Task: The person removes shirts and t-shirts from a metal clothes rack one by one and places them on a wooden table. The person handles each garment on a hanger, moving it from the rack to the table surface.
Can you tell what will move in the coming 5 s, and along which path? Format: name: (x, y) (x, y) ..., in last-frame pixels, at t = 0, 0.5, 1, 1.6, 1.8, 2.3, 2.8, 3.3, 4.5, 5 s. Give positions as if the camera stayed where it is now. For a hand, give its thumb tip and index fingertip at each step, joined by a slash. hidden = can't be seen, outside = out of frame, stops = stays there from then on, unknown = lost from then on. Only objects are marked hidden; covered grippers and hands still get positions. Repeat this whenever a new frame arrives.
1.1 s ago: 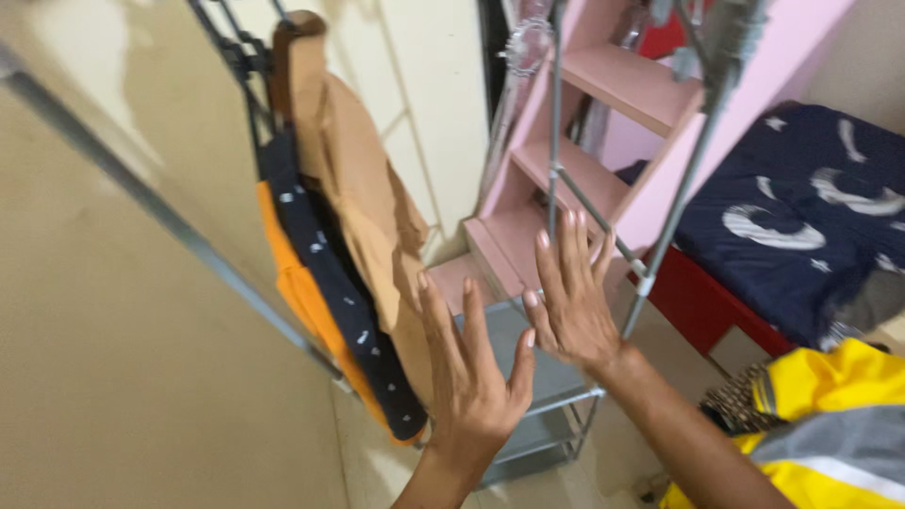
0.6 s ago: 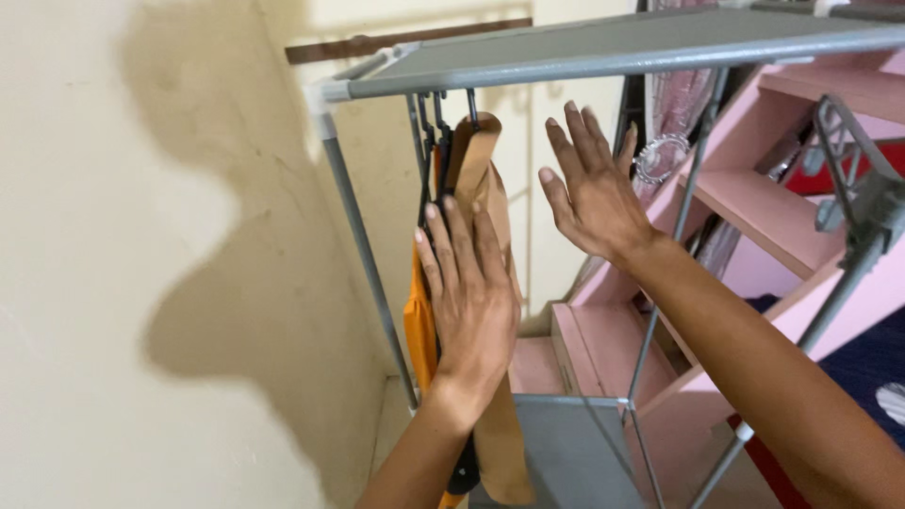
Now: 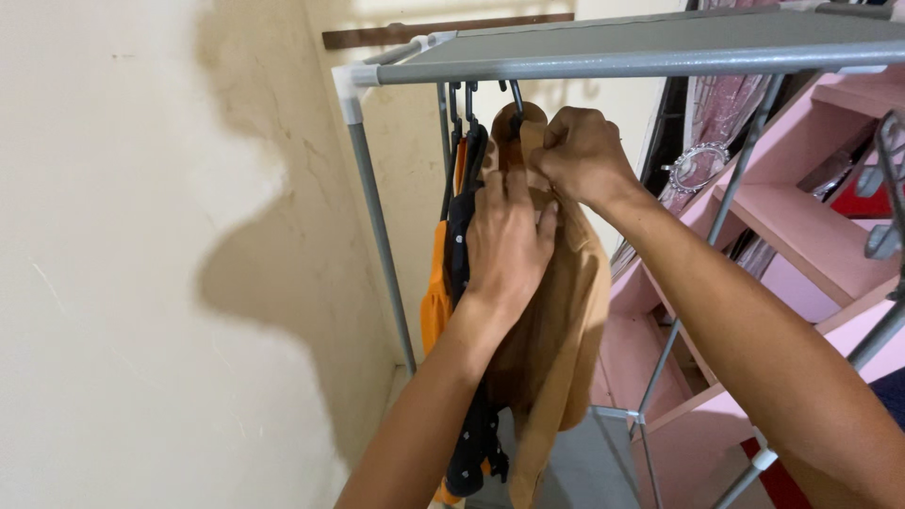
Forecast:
tan button-up shirt on black hanger: (559, 297) (595, 292) (590, 305) (595, 265) (628, 285) outside hidden hidden hidden hidden
left hand: (551, 207)/(523, 175) (572, 199)/(561, 178) (584, 213)/(592, 229) (547, 230)/(536, 201) (553, 219)/(540, 182) outside unknown
right hand: (537, 159)/(546, 151) (558, 145)/(557, 124) (574, 166)/(593, 155) (642, 177)/(651, 135) (671, 202)/(699, 148) outside unknown

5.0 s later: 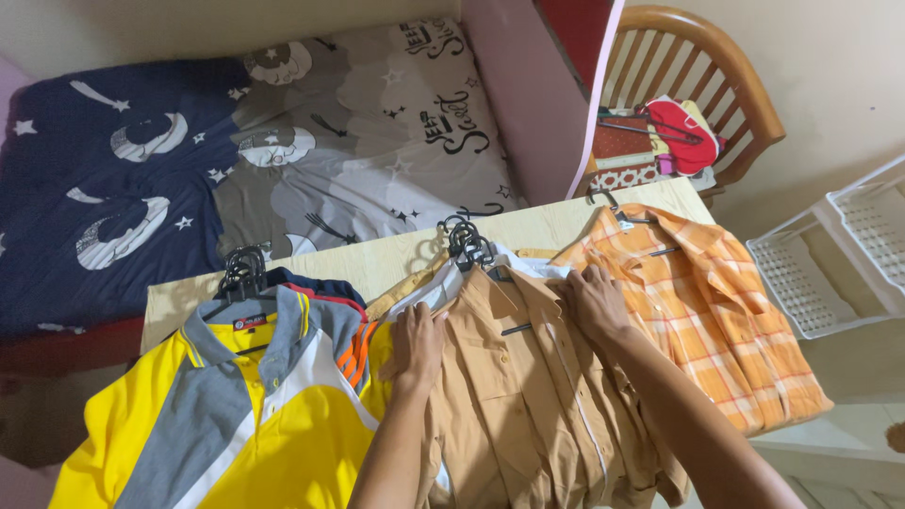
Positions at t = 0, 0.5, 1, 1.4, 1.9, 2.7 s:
tan button-up shirt on black hanger: (526, 389) (539, 406) (570, 491) (561, 481) hidden hidden
left hand: (444, 313)/(427, 311) (461, 325)/(444, 308) (441, 433)/(425, 415) outside outside unknown
right hand: (560, 288)/(570, 282) (570, 295)/(568, 259) (537, 345)/(539, 303) (375, 472)/(357, 430) outside unknown

